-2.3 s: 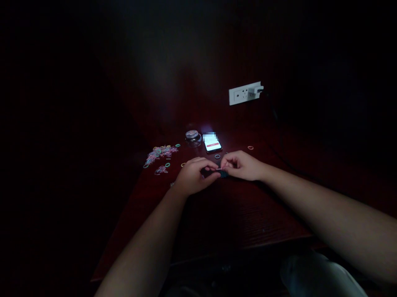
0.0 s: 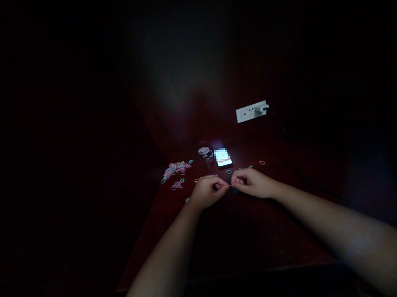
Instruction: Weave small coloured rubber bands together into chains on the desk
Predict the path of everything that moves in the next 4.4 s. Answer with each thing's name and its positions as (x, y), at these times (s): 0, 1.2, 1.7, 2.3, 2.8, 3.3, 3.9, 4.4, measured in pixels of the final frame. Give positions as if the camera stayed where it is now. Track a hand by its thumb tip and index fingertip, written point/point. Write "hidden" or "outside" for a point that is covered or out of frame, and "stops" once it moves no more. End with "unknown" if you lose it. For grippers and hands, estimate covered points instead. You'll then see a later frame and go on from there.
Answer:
small pink rubber band: (230, 186) (229, 182) (229, 183) (230, 184) (256, 177) (257, 181) hidden hidden
left hand: (227, 187)/(228, 188) (225, 185)/(226, 185) (224, 185)/(224, 186) (224, 186)/(226, 184) (221, 184)/(222, 184) (220, 184)/(221, 183) (218, 183)/(219, 183) (180, 170)/(182, 166)
right hand: (233, 187)/(235, 188) (235, 186)/(237, 186) (235, 185)/(236, 186) (236, 185)/(237, 186) (260, 179)/(259, 180) (261, 184)/(265, 183) (250, 182)/(256, 179) (253, 167)/(252, 167)

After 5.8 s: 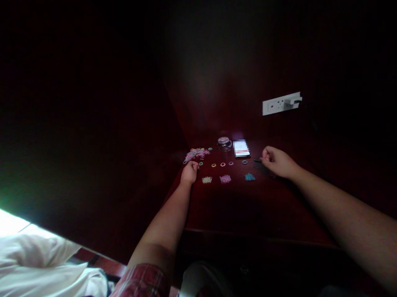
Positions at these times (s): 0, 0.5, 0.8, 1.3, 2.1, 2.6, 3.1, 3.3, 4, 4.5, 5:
small pale yellow rubber band: hidden hidden (197, 166) (211, 159) (246, 164) stops
left hand: (197, 164)/(198, 166) (195, 165)/(198, 164) (195, 165)/(198, 164) (211, 160)/(209, 157) (245, 165)/(242, 162) (245, 165)/(247, 163) stops
right hand: (260, 160)/(265, 159) (258, 161)/(263, 161) (257, 161)/(263, 161) (253, 163)/(254, 161) (249, 165)/(248, 165) (249, 164)/(249, 166) (249, 164)/(249, 166) stops

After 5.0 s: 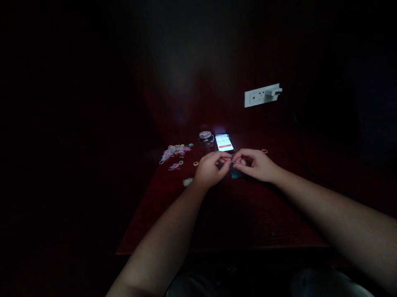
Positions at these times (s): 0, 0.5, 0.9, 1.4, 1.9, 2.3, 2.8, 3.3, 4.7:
left hand: (229, 163)/(232, 158) (229, 164)/(231, 159) (228, 164)/(230, 159) (230, 165)/(231, 165) (230, 165)/(230, 165) (229, 166)/(229, 167) (229, 165)/(229, 166) (228, 165)/(228, 167) (225, 162)/(223, 164)
right hand: (234, 166)/(234, 164) (236, 165)/(236, 165) (236, 165)/(238, 165) (235, 165)/(236, 167) (234, 166)/(234, 165) (236, 164)/(237, 165) (236, 166)/(237, 166) (237, 164)/(238, 166) (241, 167)/(243, 166)

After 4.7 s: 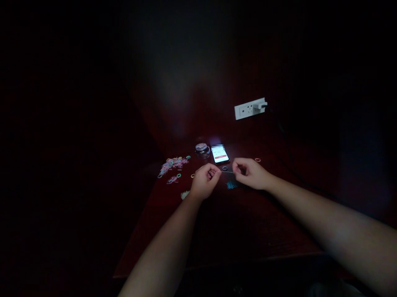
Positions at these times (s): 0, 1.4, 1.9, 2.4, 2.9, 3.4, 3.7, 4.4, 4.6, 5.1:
small pale yellow rubber band: (227, 172) (225, 174) (173, 197) (180, 198) (180, 196) (181, 195) hidden hidden hidden hidden
left hand: (220, 172)/(219, 174) (221, 176)/(221, 177) (171, 199)/(171, 200) (178, 198)/(178, 200) (176, 198)/(178, 196) (179, 197)/(181, 195) (175, 194)/(178, 193) (177, 185)/(179, 182) (178, 184)/(179, 183) (174, 186)/(175, 180)
right hand: (236, 177)/(237, 176) (228, 178)/(231, 179) (230, 176)/(232, 178) (231, 174)/(233, 176) (231, 174)/(233, 176) (231, 175)/(233, 176) (230, 175)/(233, 177) (230, 175)/(232, 177) (230, 175)/(232, 177) (233, 167)/(235, 170)

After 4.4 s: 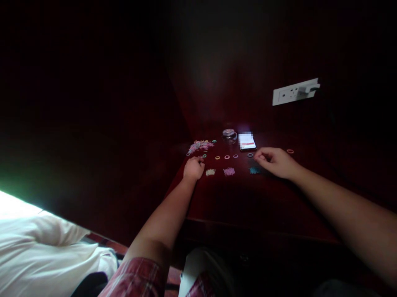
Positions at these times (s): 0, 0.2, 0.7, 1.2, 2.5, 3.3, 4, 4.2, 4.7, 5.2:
small pale purple rubber band: hidden hidden (202, 163) (204, 162) (252, 155) (254, 156) stops
left hand: (202, 163)/(204, 162) (203, 163)/(204, 163) (200, 164)/(201, 159) (203, 162)/(201, 162) (249, 154)/(245, 152) (251, 157)/(251, 158) stops
right hand: (255, 161)/(256, 163) (255, 161)/(256, 163) (260, 154)/(261, 157) (276, 140)/(270, 148) (256, 158)/(254, 157) (257, 157)/(256, 158) (256, 160)/(255, 159) (257, 158)/(257, 159) stops

